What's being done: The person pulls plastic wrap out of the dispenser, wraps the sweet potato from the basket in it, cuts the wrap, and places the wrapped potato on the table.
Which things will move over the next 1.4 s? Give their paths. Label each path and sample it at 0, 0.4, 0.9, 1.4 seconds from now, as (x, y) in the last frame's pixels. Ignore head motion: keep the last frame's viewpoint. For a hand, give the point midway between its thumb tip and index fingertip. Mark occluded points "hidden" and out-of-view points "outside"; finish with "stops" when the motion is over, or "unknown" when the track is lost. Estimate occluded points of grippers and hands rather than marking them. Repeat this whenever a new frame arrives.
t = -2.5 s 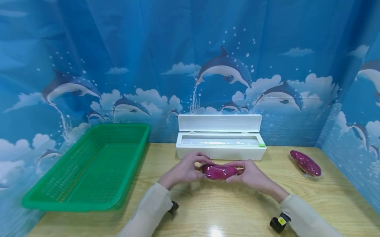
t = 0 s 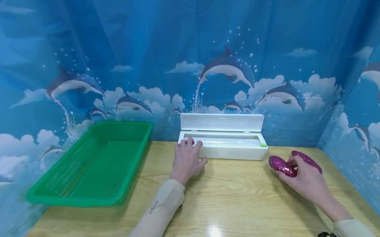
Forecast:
right hand: (282, 169) (286, 164) (282, 161) (282, 162)

